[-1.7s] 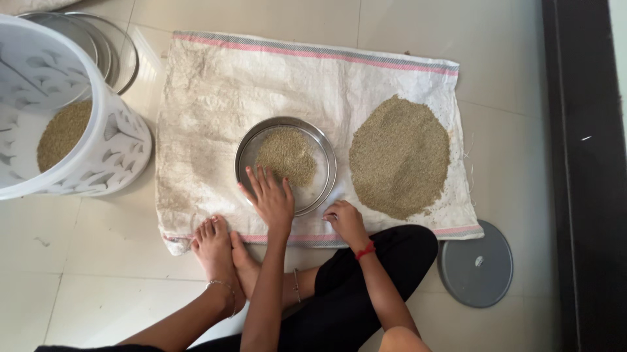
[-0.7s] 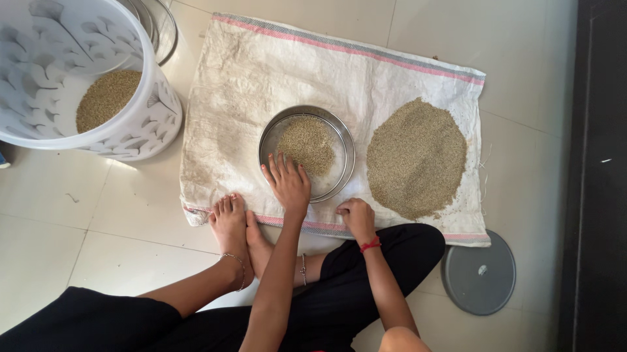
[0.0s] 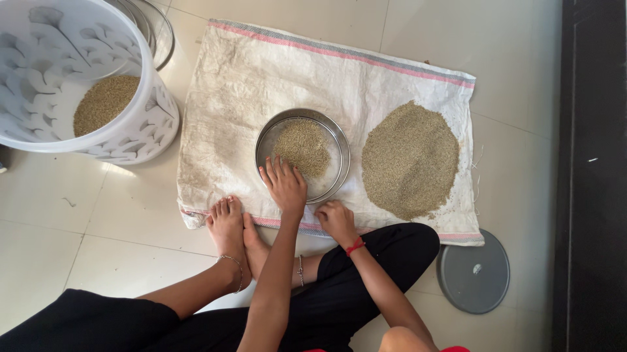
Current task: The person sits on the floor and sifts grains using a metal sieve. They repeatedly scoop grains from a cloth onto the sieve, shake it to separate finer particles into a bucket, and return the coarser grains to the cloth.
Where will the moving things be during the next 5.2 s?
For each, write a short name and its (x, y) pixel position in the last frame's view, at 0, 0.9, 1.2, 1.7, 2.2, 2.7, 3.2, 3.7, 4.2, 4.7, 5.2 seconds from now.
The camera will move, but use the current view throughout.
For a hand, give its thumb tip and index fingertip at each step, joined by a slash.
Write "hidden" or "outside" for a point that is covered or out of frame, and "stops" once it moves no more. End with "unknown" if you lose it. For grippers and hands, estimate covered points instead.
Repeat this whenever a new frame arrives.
round metal sieve: (303, 156) (303, 156) (303, 156) (303, 156) (301, 155) (293, 163) (297, 162) (290, 168) (307, 166) (302, 164) (310, 167)
left hand: (293, 168)/(285, 160) (290, 166)/(284, 159) (290, 167)/(284, 160) (301, 169)/(286, 146) (231, 156)/(220, 123) (257, 149)/(251, 139) (251, 148)/(250, 139) (238, 146)/(243, 151) (260, 155)/(261, 155) (253, 154)/(255, 148) (245, 148)/(267, 146)
right hand: (319, 213)/(318, 214) (310, 218)/(312, 214) (322, 183)/(325, 184) (339, 173)/(346, 172) (324, 168)/(341, 170) (340, 174)/(346, 161) (344, 167)/(331, 166) (339, 170)/(340, 158) (352, 167)/(345, 168) (343, 169)/(344, 161) (358, 167)/(355, 164)

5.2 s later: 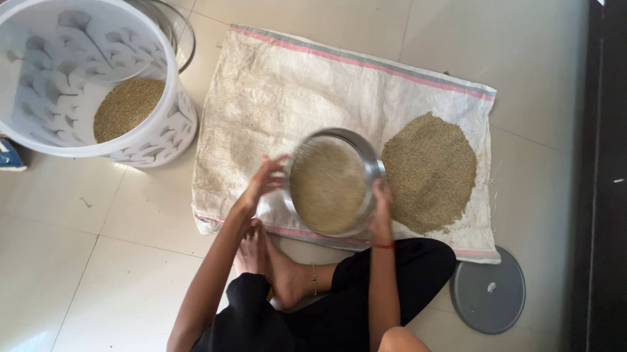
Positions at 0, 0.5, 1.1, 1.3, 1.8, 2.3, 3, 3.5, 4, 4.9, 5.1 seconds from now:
round metal sieve: (333, 183) (327, 182) (340, 178) (331, 178) (326, 184) (329, 183) (286, 177) (304, 174) (324, 184) stops
left hand: (267, 159)/(287, 156) (271, 160)/(282, 170) (286, 160)/(296, 159) (270, 152)/(286, 150) (273, 158)/(280, 160) (277, 159)/(289, 174) (233, 152)/(247, 159) (258, 143)/(265, 149) (274, 162)/(282, 161) (270, 157)/(281, 150) (271, 157)/(285, 151)
right hand: (378, 181)/(374, 177) (390, 182)/(371, 180) (399, 187)/(380, 181) (389, 187)/(377, 182) (387, 188)/(366, 179) (392, 186)/(379, 179) (360, 175)/(339, 171) (372, 183)/(352, 173) (389, 186)/(368, 178) (389, 190)/(369, 185) (387, 193)/(366, 185)

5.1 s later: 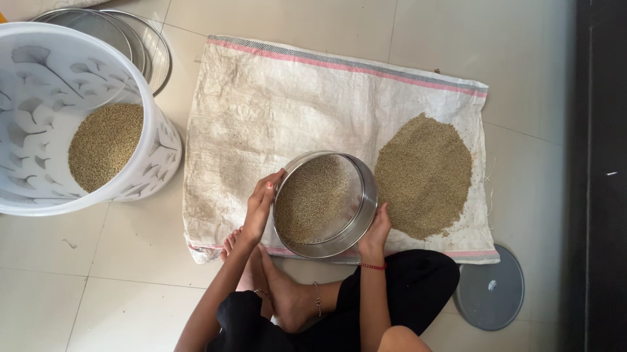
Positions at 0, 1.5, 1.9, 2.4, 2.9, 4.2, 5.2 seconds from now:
round metal sieve: (324, 204) (309, 207) (306, 205) (306, 205) (306, 205) (306, 205) (318, 196)
left hand: (268, 183)/(281, 171) (269, 189)/(266, 181) (265, 188)/(260, 179) (262, 189)/(260, 180) (219, 184)/(260, 165) (90, 273)/(82, 236) (271, 189)/(257, 183)
right hand: (388, 203)/(366, 196) (314, 196)/(316, 192) (311, 195)/(312, 192) (315, 195)/(316, 195) (289, 208)/(290, 207) (197, 252)/(181, 250) (363, 190)/(367, 189)

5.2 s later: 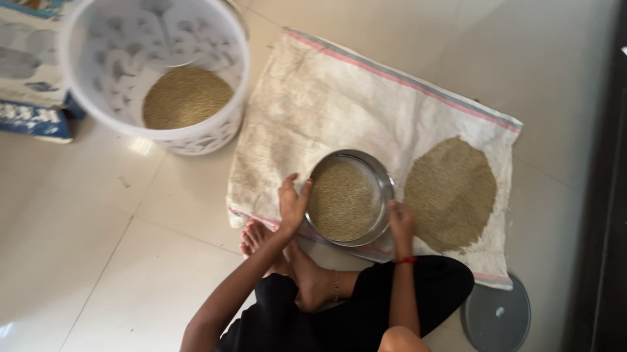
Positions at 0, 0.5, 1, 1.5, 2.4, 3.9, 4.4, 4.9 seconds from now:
round metal sieve: (349, 198) (364, 194) (366, 187) (334, 171) (343, 196) (352, 191) (349, 189) (340, 189)
left hand: (310, 181)/(296, 174) (326, 178)/(324, 166) (306, 163)/(308, 161) (287, 151)/(294, 157) (318, 150)/(319, 147) (307, 170)/(305, 160) (303, 166)/(306, 162) (303, 168)/(298, 161)
right hand: (391, 201)/(393, 202) (406, 210)/(398, 203) (410, 202)/(400, 195) (388, 200)/(385, 189) (390, 206)/(379, 201) (385, 201)/(377, 200) (380, 200)/(391, 199) (383, 213)/(380, 204)

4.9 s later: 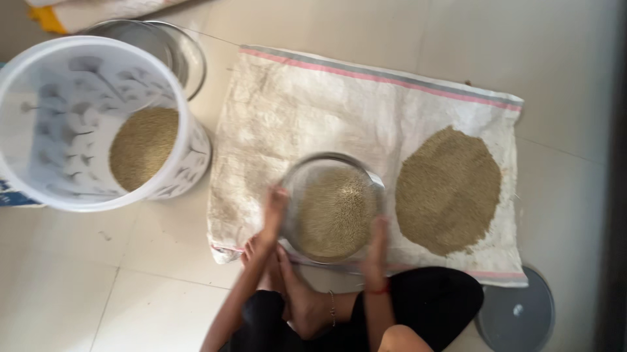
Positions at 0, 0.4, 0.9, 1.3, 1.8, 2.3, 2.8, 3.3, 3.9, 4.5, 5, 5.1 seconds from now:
round metal sieve: (330, 207) (344, 219) (340, 216) (350, 215) (350, 223) (346, 218) (339, 216) (357, 222) (314, 206) (349, 212) (368, 218) (359, 213)
left hand: (288, 190)/(284, 181) (300, 195)/(299, 187) (288, 189)/(292, 190) (306, 195)/(302, 186) (311, 200)/(307, 197) (302, 193)/(300, 189) (298, 194)/(291, 192) (313, 204)/(303, 193) (249, 180)/(271, 175) (314, 191)/(309, 184) (322, 198)/(316, 186) (308, 191)/(309, 183)
right hand: (377, 228)/(375, 215) (396, 232)/(390, 215) (403, 223)/(388, 217) (408, 218)/(393, 213) (406, 222)/(397, 218) (405, 220)/(389, 214) (399, 222)/(387, 210) (422, 224)/(396, 213) (377, 215)/(366, 208) (414, 215)/(386, 208) (436, 222)/(406, 210) (424, 222)/(397, 208)

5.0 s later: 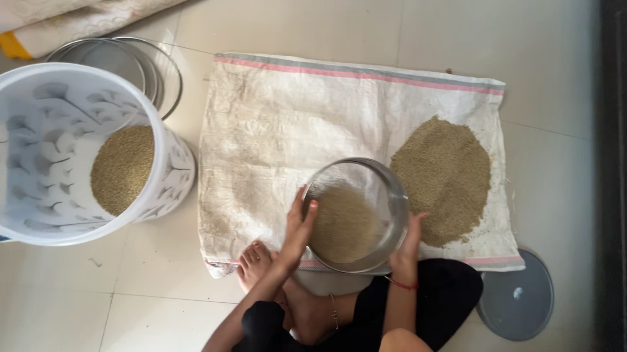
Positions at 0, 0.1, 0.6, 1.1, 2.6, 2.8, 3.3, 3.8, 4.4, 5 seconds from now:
round metal sieve: (355, 215) (345, 211) (308, 215) (303, 236) (351, 215) (323, 214) (314, 212) (304, 211) (335, 209) (310, 209)
left hand: (306, 200)/(299, 187) (291, 194)/(292, 186) (253, 198)/(254, 189) (300, 182)/(305, 179) (296, 191)/(291, 183) (270, 188)/(276, 188) (256, 185)/(262, 181) (256, 184)/(261, 178) (289, 191)/(286, 179) (265, 184)/(266, 176)
right hand: (422, 212)/(393, 202) (410, 214)/(383, 202) (372, 218)/(363, 209) (357, 206)/(345, 203) (426, 217)/(395, 203) (404, 219)/(382, 201) (381, 216)/(380, 209) (378, 212)/(361, 204) (406, 202)/(377, 194) (383, 216)/(368, 202)

